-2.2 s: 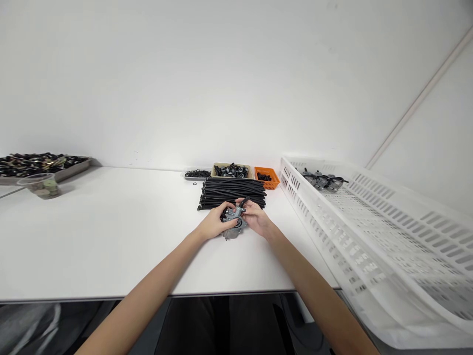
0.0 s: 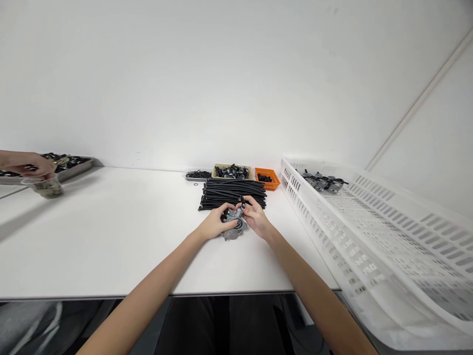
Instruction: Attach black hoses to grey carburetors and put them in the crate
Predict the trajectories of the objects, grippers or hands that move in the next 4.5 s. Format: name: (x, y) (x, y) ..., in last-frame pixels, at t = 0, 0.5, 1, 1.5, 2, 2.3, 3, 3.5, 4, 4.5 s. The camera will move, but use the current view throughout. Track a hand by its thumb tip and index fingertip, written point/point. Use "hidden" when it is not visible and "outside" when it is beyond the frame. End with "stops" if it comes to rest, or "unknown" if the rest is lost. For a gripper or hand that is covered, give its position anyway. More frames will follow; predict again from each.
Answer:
grey carburetor: (234, 224) (234, 224) (233, 224) (233, 224) (228, 221) (223, 217) (224, 217) (209, 205) (205, 203) (205, 203)
metal cap with short black elbow tube: (242, 203) (243, 205) (242, 204) (241, 204) (229, 198) (222, 193) (223, 195) (204, 186) (200, 184) (201, 184)
long black hose: hidden hidden hidden hidden hidden hidden hidden (286, 168) (265, 197) (259, 199)
left hand: (236, 221)/(236, 210) (236, 221)/(236, 211) (236, 221)/(236, 211) (236, 221)/(236, 209) (215, 196)/(238, 206) (209, 199)/(229, 203) (211, 200)/(227, 205) (195, 193)/(211, 193) (190, 193)/(204, 193) (190, 193)/(201, 192)
right hand: (241, 207)/(242, 199) (243, 205)/(242, 203) (241, 208)/(240, 204) (242, 210)/(238, 203) (230, 203)/(226, 197) (229, 183)/(225, 183) (244, 172)/(240, 168) (259, 177)/(266, 175) (246, 192)/(250, 198) (242, 194)/(246, 199)

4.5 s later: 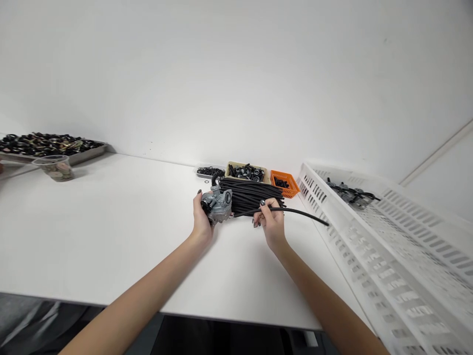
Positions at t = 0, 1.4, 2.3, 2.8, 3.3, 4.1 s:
grey carburetor: (217, 205) (220, 206) (229, 212) (229, 214) (231, 225) (234, 219)
metal cap with short black elbow tube: (215, 182) (218, 181) (231, 188) (233, 189) (235, 197) (238, 194)
long black hose: (282, 209) (281, 214) (251, 191) (242, 197) (219, 198) (219, 217)
left hand: (202, 192)/(214, 192) (206, 192)/(221, 194) (215, 194)/(230, 198) (216, 193)/(231, 201) (223, 201)/(229, 211) (228, 205)/(235, 206)
right hand: (262, 200)/(265, 206) (243, 216)/(247, 216) (241, 219)/(253, 200) (241, 223)/(240, 204) (243, 238)/(235, 205) (246, 225)/(240, 201)

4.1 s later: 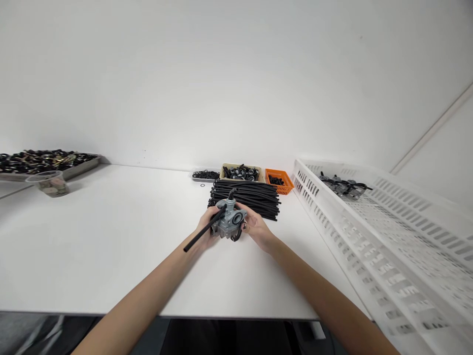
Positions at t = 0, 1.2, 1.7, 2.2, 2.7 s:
grey carburetor: (229, 220) (219, 208) (221, 211) (224, 213) (224, 213)
metal cap with short black elbow tube: (232, 195) (223, 191) stops
long black hose: (214, 219) (225, 206) (227, 207) stops
left hand: (222, 206)/(230, 207) (219, 205)/(213, 197) unknown
right hand: (240, 225)/(234, 202) (239, 217)/(234, 216) (237, 215)/(237, 216) stops

